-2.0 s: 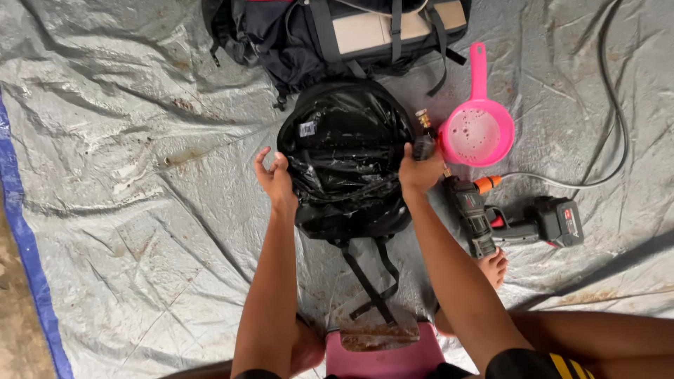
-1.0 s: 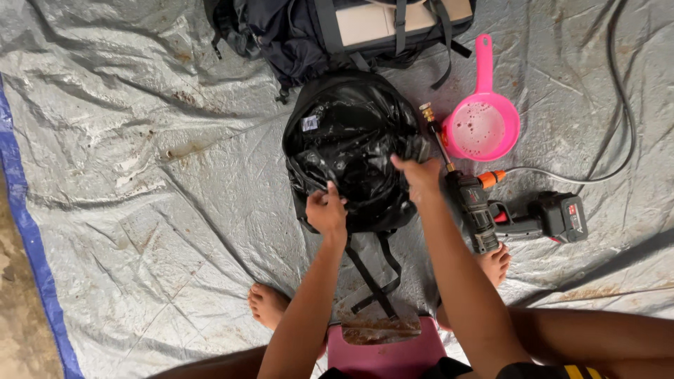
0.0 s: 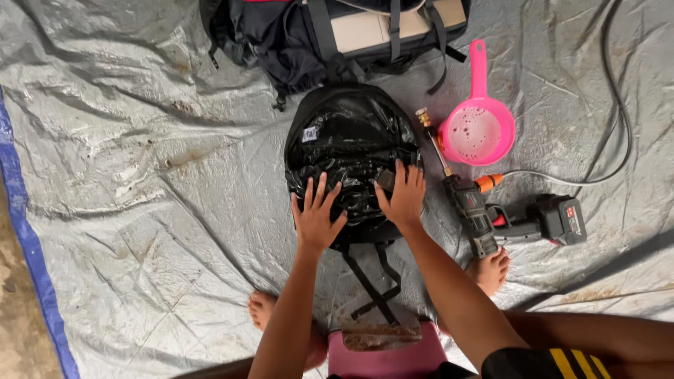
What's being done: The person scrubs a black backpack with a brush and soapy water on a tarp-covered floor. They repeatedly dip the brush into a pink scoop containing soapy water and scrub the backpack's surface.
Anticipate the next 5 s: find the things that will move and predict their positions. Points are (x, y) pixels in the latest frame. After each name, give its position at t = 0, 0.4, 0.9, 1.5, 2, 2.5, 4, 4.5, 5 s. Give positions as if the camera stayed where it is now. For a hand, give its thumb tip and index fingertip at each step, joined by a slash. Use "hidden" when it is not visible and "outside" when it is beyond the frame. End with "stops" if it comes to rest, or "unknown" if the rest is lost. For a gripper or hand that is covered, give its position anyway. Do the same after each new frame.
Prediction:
dark scrub brush: (388, 180) (392, 151) (462, 128) (431, 104) (370, 157) (354, 155) (389, 129) (385, 133) (380, 124)
left hand: (346, 213)/(342, 189) (371, 194)/(361, 171) (435, 170)/(459, 133) (373, 217)/(348, 172) (364, 204)/(347, 156) (367, 207)/(328, 170) (367, 206)/(332, 163) stops
right hand: (374, 185)/(397, 161) (385, 156)/(399, 142) (458, 147)/(472, 126) (424, 111)/(430, 97) (357, 164)/(355, 139) (340, 164)/(356, 158) (380, 146)/(381, 111) (372, 144)/(376, 116) (367, 132)/(371, 110)

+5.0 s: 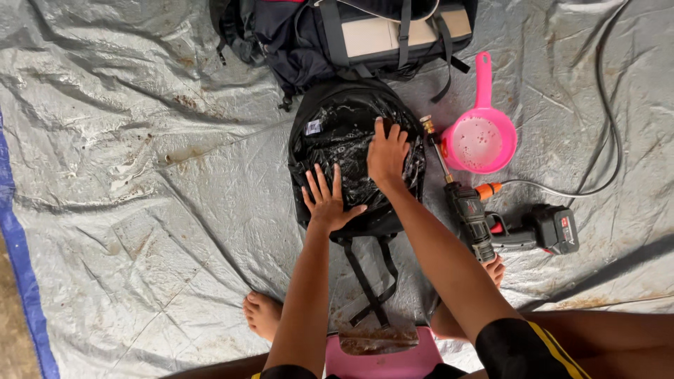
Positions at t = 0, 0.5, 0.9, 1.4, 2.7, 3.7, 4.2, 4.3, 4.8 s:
dark scrub brush: (386, 131) (381, 146) (398, 144) (409, 159) (402, 148) (404, 163) (400, 170) stops
left hand: (372, 212)/(338, 165) (372, 214)/(339, 165) (374, 213)/(338, 165) (373, 216)/(389, 171) (382, 213)/(382, 172) (381, 215)/(384, 165) stops
right hand: (374, 137)/(379, 116) (364, 155)/(373, 134) (385, 146)/(394, 130) (397, 166)/(406, 154) (390, 151)/(401, 142) (391, 168)/(404, 152) (386, 176)/(398, 159) (385, 177)/(394, 160) (384, 178)/(393, 163)

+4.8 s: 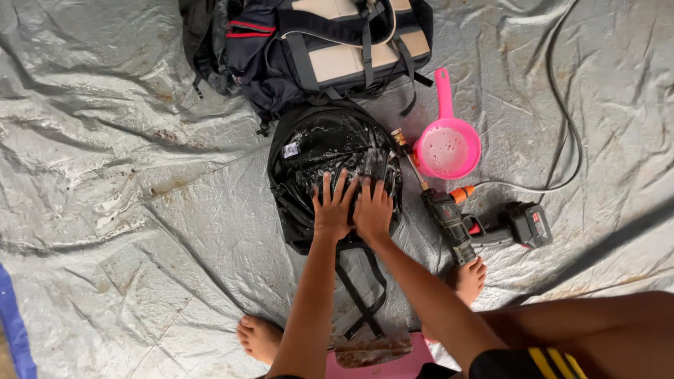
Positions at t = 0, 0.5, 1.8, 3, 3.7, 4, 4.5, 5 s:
dark scrub brush: (372, 186) (370, 190) (361, 146) (367, 163) (361, 196) (366, 143) (384, 144) (376, 164)
left hand: (360, 229)/(358, 180) (358, 231)/(344, 182) (357, 225)/(343, 177) stops
right hand: (360, 193)/(367, 178) (358, 199)/(360, 188) (348, 148)/(350, 137) (357, 168)/(358, 154) (349, 202)/(352, 188) (355, 143)/(360, 129) (371, 147)/(381, 130) (367, 170)/(369, 156)

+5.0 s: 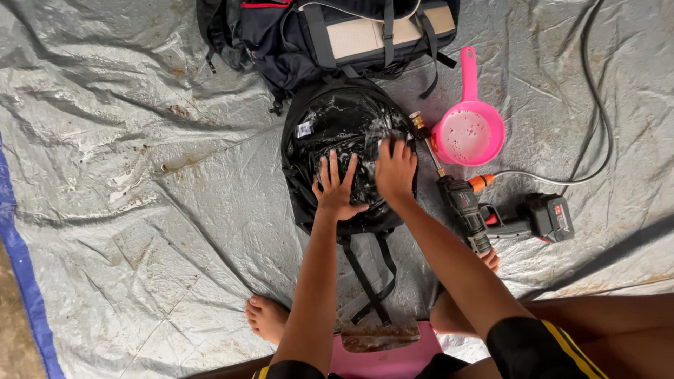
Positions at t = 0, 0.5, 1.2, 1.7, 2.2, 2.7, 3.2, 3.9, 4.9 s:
dark scrub brush: (393, 148) (376, 159) (360, 133) (339, 138) (324, 151) (328, 147) (340, 162) (350, 132) (355, 142)
left hand: (372, 210)/(359, 155) (372, 212)/(361, 155) (360, 212)/(329, 166) (353, 210)/(326, 179) (348, 208)/(330, 186) (342, 206)/(330, 183) (339, 204)/(332, 186) stops
right hand: (383, 154)/(386, 139) (362, 164)/(364, 149) (351, 141)/(351, 126) (327, 144)/(325, 132) (324, 162)/(311, 155) (319, 158)/(309, 151) (334, 176)/(327, 170) (338, 148)/(333, 128) (342, 147)/(341, 141)

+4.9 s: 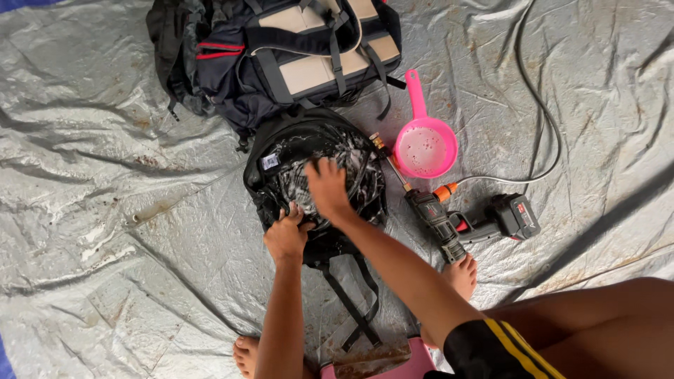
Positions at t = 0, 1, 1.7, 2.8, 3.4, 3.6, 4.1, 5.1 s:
dark scrub brush: (318, 167) (321, 177) (312, 172) (332, 150) (323, 146) (293, 200) (306, 198) (279, 183)
right hand: (308, 174)/(304, 168) (310, 186)/(309, 177) (312, 187)/(305, 178) (324, 161)/(322, 149) (311, 158)/(311, 144) (295, 220)/(290, 212) (303, 213)/(297, 208) (272, 188)/(274, 180)

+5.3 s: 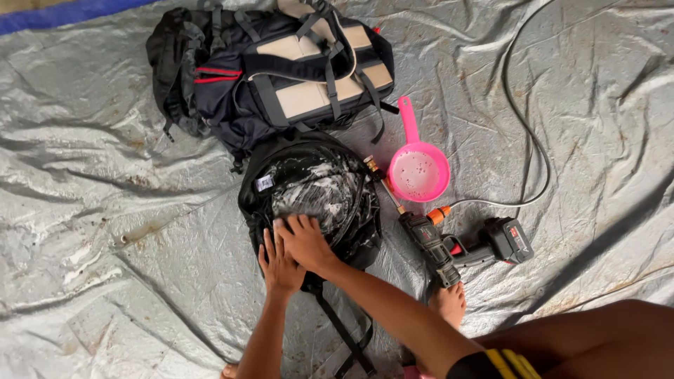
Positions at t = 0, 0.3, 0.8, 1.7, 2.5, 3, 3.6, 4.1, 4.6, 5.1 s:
dark scrub brush: (289, 224) (280, 217) (291, 219) (298, 235) (287, 226) (295, 241) (296, 237) (307, 247) (301, 247) (289, 242)
left hand: (309, 257)/(291, 234) (312, 257)/(289, 231) (311, 262)/(283, 228) (311, 266)/(273, 228) (313, 267)/(271, 230) (309, 269)/(273, 227) (307, 268)/(274, 229) (311, 266)/(275, 228) (310, 269)/(273, 227) (308, 271)/(273, 227)
right hand: (293, 226)/(279, 210) (266, 231)/(264, 205) (277, 245)/(271, 216) (297, 246)/(288, 236) (277, 233)/(278, 225) (283, 256)/(279, 240) (282, 244)/(287, 233) (286, 250)/(287, 236) (297, 260)/(297, 254) (286, 256)/(278, 248)

